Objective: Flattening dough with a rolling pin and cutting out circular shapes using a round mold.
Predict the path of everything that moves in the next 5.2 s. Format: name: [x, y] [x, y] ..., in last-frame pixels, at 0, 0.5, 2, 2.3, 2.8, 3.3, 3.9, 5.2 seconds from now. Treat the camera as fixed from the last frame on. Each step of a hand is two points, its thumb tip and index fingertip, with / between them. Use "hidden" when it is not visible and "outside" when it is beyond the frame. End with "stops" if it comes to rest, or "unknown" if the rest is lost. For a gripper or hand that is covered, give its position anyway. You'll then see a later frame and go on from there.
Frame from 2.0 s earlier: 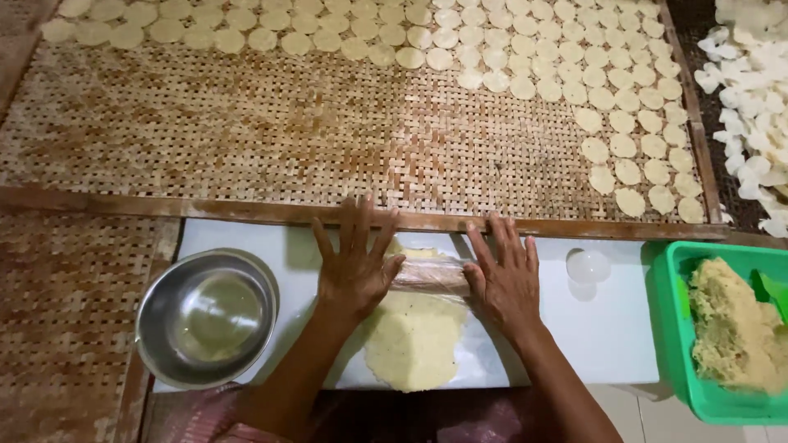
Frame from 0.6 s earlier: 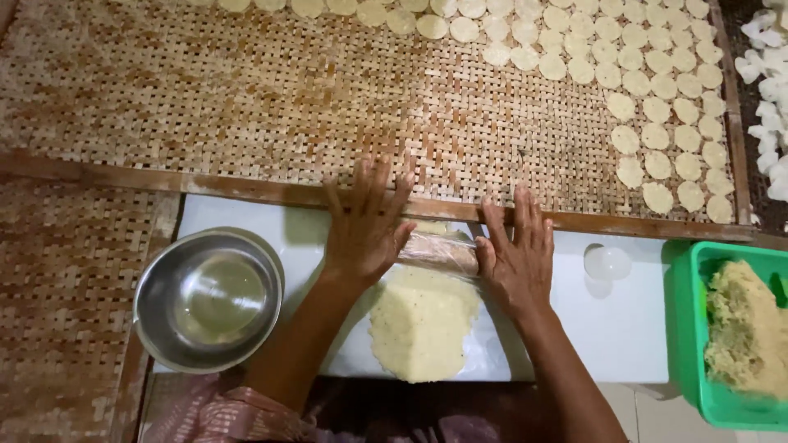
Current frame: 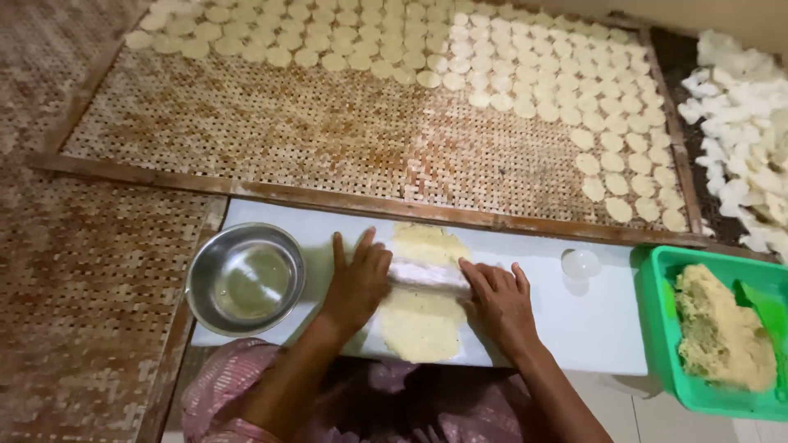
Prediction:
plastic-wrapped wooden rolling pin: [428, 276] [471, 266] [419, 261] [421, 256] [421, 300] [433, 299] [442, 233] [424, 266]
left hand: [387, 287]/[386, 256] [422, 246]/[440, 227] [383, 238]/[373, 199] [382, 223]/[374, 179] [392, 318]/[374, 273] [395, 313]/[389, 274] [422, 185]/[422, 143] [403, 258]/[384, 219]
right hand: [467, 305]/[463, 262] [502, 305]/[512, 265] [451, 231]/[451, 202] [444, 212]/[450, 180] [448, 314]/[459, 270] [465, 324]/[473, 283] [479, 201]/[487, 170] [452, 267]/[469, 231]

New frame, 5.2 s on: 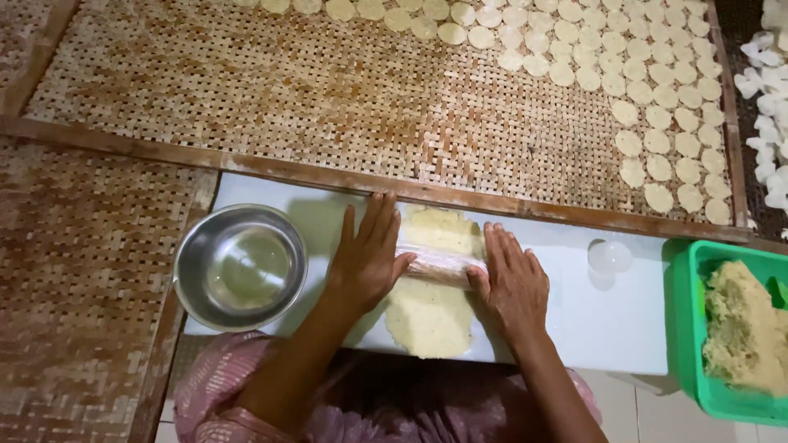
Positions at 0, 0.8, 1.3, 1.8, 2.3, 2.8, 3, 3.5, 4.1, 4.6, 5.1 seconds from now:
plastic-wrapped wooden rolling pin: [438, 266] [445, 285] [441, 305] [441, 328] [441, 333] [442, 263] [441, 258] [440, 318] [460, 284] [460, 250] [461, 219]
left hand: [416, 256]/[397, 214] [421, 239]/[408, 195] [418, 275]/[402, 232] [410, 314]/[390, 274] [410, 323]/[392, 277] [411, 217]/[409, 176] [409, 201]/[410, 162] [424, 307]/[407, 262] [418, 297]/[420, 264] [445, 245]/[437, 194] [448, 199]/[442, 150]
right hand: [469, 267]/[489, 227] [479, 250]/[489, 214] [475, 279]/[481, 245] [479, 322]/[489, 282] [473, 334]/[498, 294] [476, 221]/[490, 187] [472, 210]/[488, 175] [464, 322]/[483, 275] [496, 307]/[502, 264] [486, 248]/[503, 207] [496, 198]/[504, 166]

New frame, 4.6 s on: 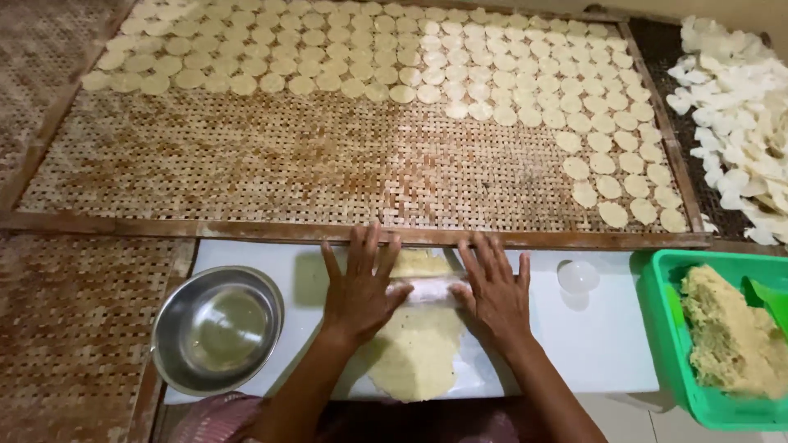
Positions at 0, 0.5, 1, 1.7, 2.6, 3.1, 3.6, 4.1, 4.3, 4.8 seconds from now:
plastic-wrapped wooden rolling pin: [427, 290] [424, 252] [425, 258] [428, 320] [428, 346] [428, 366] [425, 382] [425, 387] [430, 390] [422, 330]
left hand: [411, 287]/[397, 239] [409, 242]/[397, 198] [410, 248]/[399, 207] [412, 347]/[393, 302] [409, 321]/[390, 287] [409, 346]/[389, 312] [413, 368]/[390, 327] [414, 378]/[394, 336] [413, 389]/[395, 346] [403, 296]/[392, 260]
right hand: [452, 285]/[462, 244] [456, 236]/[459, 204] [451, 240]/[456, 209] [457, 336]/[470, 292] [466, 311]/[465, 283] [473, 337]/[473, 303] [475, 359]/[474, 321] [475, 369]/[479, 330] [474, 381]/[482, 341] [457, 292]/[455, 261]

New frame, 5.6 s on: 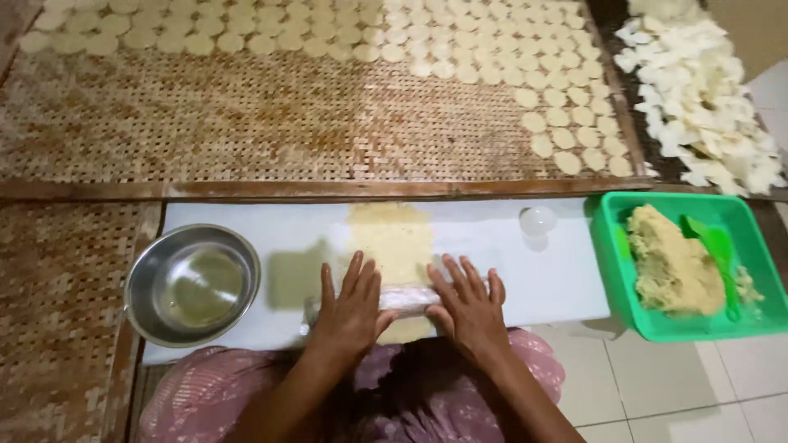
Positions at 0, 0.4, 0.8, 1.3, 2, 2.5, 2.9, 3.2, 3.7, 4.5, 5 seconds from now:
plastic-wrapped wooden rolling pin: [404, 302] [417, 302] [541, 264] [534, 261] [545, 277] stops
small translucent round mold: [537, 221] [537, 221] [537, 221] [537, 221] [551, 224] [375, 239] [361, 238] [355, 238] [357, 236] [356, 239] [364, 236]
left hand: [398, 315]/[376, 277] [391, 298]/[391, 288] [371, 252]/[373, 214] [333, 228]/[324, 185] [326, 223]/[316, 184] [312, 220]/[303, 184] [318, 221]/[308, 187] [318, 224]/[309, 190] [325, 229]/[315, 194] [326, 230]/[319, 196] [331, 229]/[324, 199]
right hand: [428, 308]/[428, 270] [435, 323]/[427, 274] [550, 302]/[559, 263] [554, 243]/[563, 211] [546, 235]/[550, 205] [377, 257]/[361, 229] [374, 256]/[350, 227] [368, 255]/[339, 226] [372, 253]/[349, 221] [368, 256]/[344, 228] [373, 253]/[350, 231]

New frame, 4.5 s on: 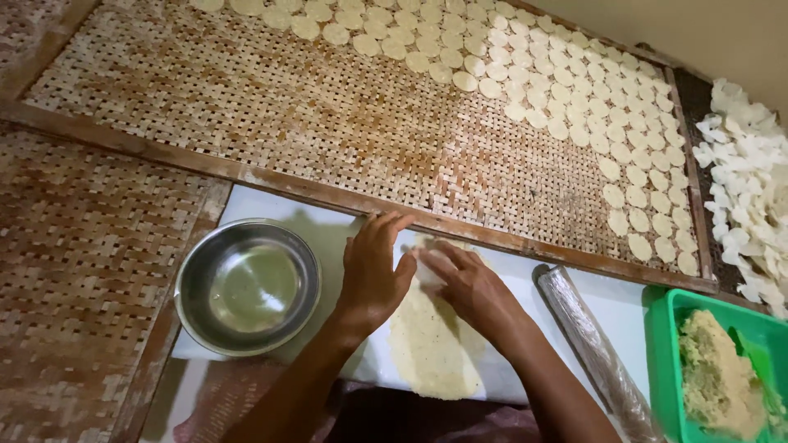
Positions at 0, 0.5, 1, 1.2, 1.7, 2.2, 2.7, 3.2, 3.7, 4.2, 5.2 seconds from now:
small translucent round mold: [430, 271] [431, 267] [429, 267] [428, 264] [429, 267] [430, 265] [431, 268] [429, 270] [488, 261] [467, 272] [426, 266]
right hand: [438, 292]/[423, 257] [437, 288]/[420, 259] [439, 284]/[418, 255] [434, 283]/[421, 254] [443, 285]/[417, 255] [431, 283]/[433, 247] [420, 277]/[428, 244] [434, 289]/[425, 251] [485, 280]/[486, 240] [470, 291]/[461, 254] [433, 286]/[422, 248]

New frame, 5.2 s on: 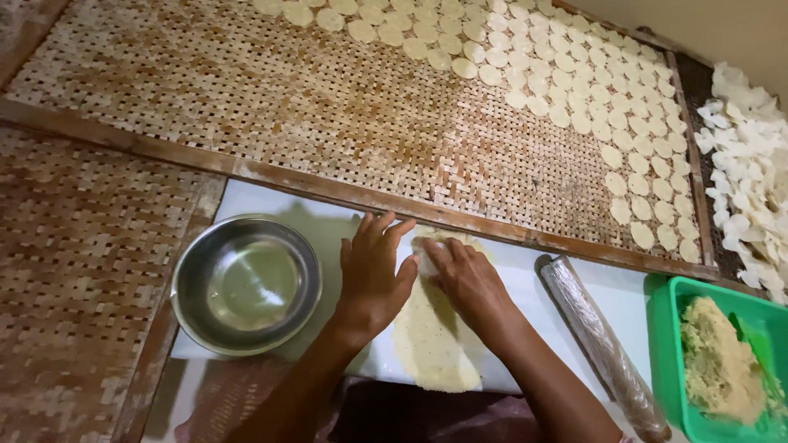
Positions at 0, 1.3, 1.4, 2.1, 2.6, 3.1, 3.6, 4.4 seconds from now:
small translucent round mold: [427, 261] [475, 254] [493, 261] [467, 268] [460, 266] stops
right hand: [434, 281]/[423, 243] [470, 270]/[476, 243] [489, 276]/[496, 247] [473, 290]/[466, 251] [463, 286]/[468, 248] [461, 289]/[465, 255] [465, 289]/[459, 252] [457, 281]/[470, 258]

